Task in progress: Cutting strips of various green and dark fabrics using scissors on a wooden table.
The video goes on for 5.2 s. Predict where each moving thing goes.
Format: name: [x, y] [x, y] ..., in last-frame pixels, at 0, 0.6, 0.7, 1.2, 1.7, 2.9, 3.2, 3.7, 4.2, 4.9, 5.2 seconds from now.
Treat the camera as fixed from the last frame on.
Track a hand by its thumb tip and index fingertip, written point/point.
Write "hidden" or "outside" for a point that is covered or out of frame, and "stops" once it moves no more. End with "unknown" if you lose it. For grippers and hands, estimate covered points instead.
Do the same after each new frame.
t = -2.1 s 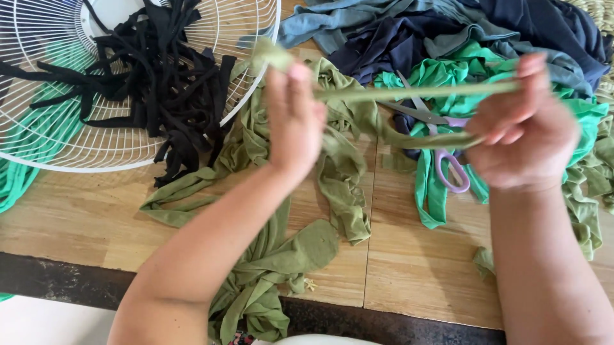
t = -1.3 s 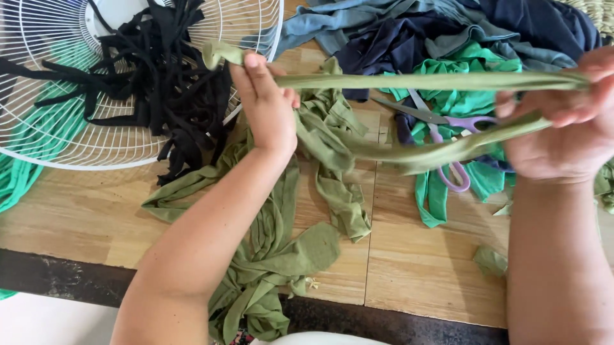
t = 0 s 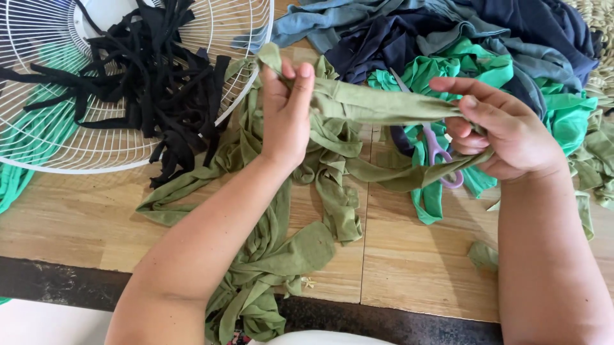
long olive green fabric strip: [374, 105] [403, 80] [342, 92] [366, 140] [378, 157] [382, 156] [381, 156] [374, 156] [383, 156] [385, 161] [387, 164]
left hand: [303, 68]/[298, 78] [323, 70]/[303, 75] [299, 59]/[284, 69] [366, 102]/[341, 106] [231, 20]/[279, 24] [382, 148]/[369, 131] [385, 147]/[374, 124] [373, 139]/[355, 123] [385, 154]/[372, 117] [387, 147]/[395, 152] [392, 147]/[389, 130]
right hand: [467, 102]/[435, 86] [589, 44]/[587, 46] [593, 43]/[595, 43] [409, 141]/[413, 79] [581, 84]/[564, 91] [428, 110]/[406, 106] [392, 140]/[382, 121] [393, 145]/[389, 125] [434, 105]/[431, 111] [397, 128]/[390, 122] [408, 120]/[412, 116]

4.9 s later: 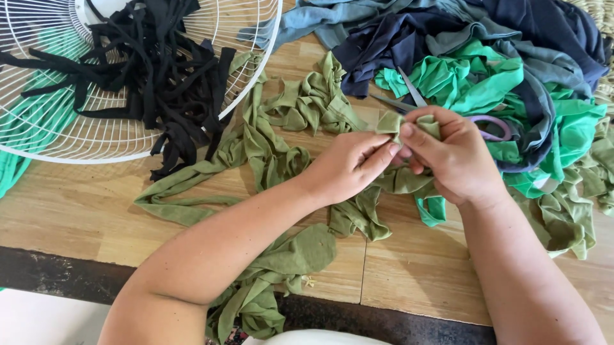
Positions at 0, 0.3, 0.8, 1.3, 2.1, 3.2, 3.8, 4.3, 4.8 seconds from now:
long olive green fabric strip: [393, 163] [395, 166] [391, 161] [397, 160] [387, 154] [383, 156] [384, 159] stops
left hand: [397, 149]/[404, 154] [402, 150]/[399, 132] [390, 137]/[378, 131] [403, 152]/[392, 130] [389, 126]/[385, 125] [383, 119]/[377, 106] [389, 132]/[380, 117] [392, 139]/[385, 100] [386, 132]/[393, 119]
right hand: [406, 130]/[399, 123] [418, 122]/[422, 118] [425, 117]/[403, 119] [404, 124]/[413, 135] [406, 125]/[406, 111] [400, 129]/[405, 126] [401, 131]/[405, 129] [398, 130]/[410, 131] [389, 140]/[404, 138]

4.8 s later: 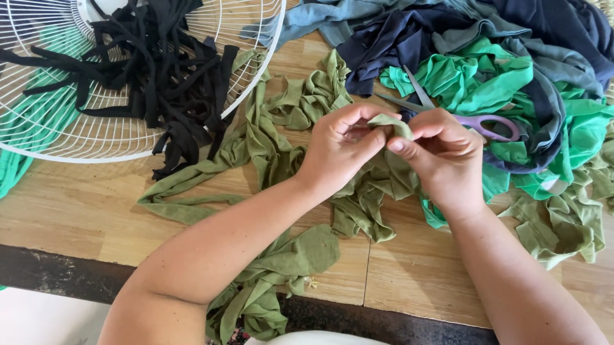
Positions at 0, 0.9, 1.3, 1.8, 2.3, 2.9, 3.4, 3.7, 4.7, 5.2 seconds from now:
long olive green fabric strip: [386, 161] [385, 166] [394, 168] [399, 157] [391, 154] [377, 145] [380, 144] [375, 137] [380, 158] [389, 144]
left hand: [391, 131]/[398, 117] [386, 140]/[391, 124] [391, 141]/[391, 132] [394, 142]/[393, 136] [385, 129]/[381, 119] [376, 116]/[373, 108] [380, 124]/[376, 116] [372, 112]/[369, 107] [390, 134]/[389, 122] [393, 159]/[396, 114]
right hand: [393, 139]/[409, 137] [397, 148]/[401, 146] [435, 138]/[423, 144] [520, 100]/[515, 105] [443, 122]/[433, 118] [501, 101]/[503, 95] [412, 128]/[412, 110] [520, 95]/[532, 76] [413, 139]/[407, 106] [485, 89]/[479, 97]

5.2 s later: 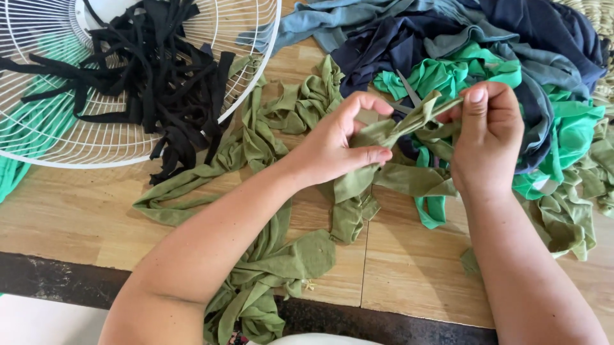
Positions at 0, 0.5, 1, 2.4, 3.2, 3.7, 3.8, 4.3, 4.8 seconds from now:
long olive green fabric strip: [384, 144] [399, 163] [385, 122] [418, 137] [412, 162] [415, 140] [416, 144] [384, 152] [382, 130]
left hand: [388, 158]/[389, 114] [400, 148]/[411, 105] [380, 125]/[391, 126] [391, 139]/[394, 151] [389, 128]/[377, 81] [373, 115]/[376, 132] [364, 106]/[356, 129] [354, 87]/[363, 114] [331, 76]/[340, 90]
right hand: [475, 90]/[469, 97] [425, 123]/[438, 101] [439, 114]/[442, 86] [503, 83]/[472, 95] [458, 102]/[439, 133] [472, 94]/[472, 103] [444, 111]/[451, 102] [389, 144]/[377, 165] [423, 130]/[412, 154]

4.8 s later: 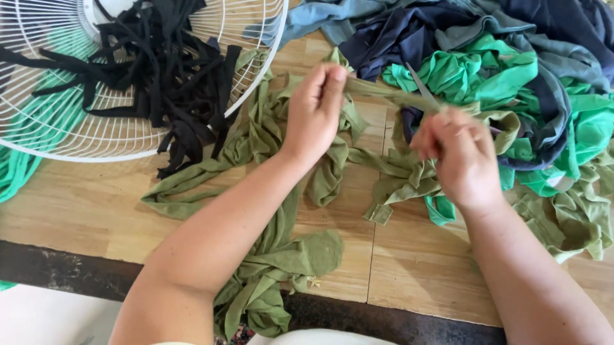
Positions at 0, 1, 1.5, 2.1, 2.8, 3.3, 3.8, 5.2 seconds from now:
long olive green fabric strip: [393, 125] [425, 143] [441, 109] [359, 182] [366, 194] [350, 248] [472, 196] [220, 161]
left hand: [342, 68]/[351, 83] [402, 128]/[409, 135] [436, 81]/[460, 77] outside/[418, 22] outside/[390, 12] outside/[353, 3] [442, 138]/[466, 102] [310, 203]/[323, 176]
right hand: [436, 126]/[423, 150] [460, 106]/[456, 135] [404, 155]/[409, 102] [429, 147]/[407, 159] [388, 203]/[379, 197] outside/[319, 322] [576, 157]/[495, 148] [357, 94]/[349, 68]

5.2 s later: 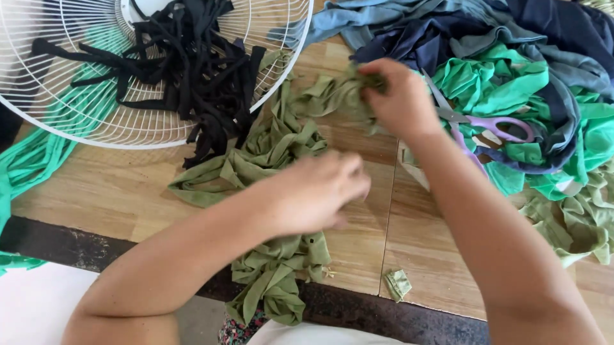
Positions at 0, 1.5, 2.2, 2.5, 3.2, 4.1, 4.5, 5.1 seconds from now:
olive green fabric strip: [341, 94] [483, 118] [435, 97] [452, 56] [498, 95] [431, 87] [407, 91] [427, 95]
left hand: [330, 197]/[342, 172] [516, 75]/[534, 19] [448, 66]/[448, 2] [428, 66]/outside [424, 150]/[452, 75] [391, 47]/[415, 23] [396, 41]/[416, 22] [345, 23]/[357, 10]
right hand: [372, 97]/[365, 73] [507, 142]/[525, 100] [495, 94]/[502, 76] [444, 132]/[438, 82] outside [566, 53]/[582, 30] [454, 92]/[451, 91] [495, 81]/[500, 72]

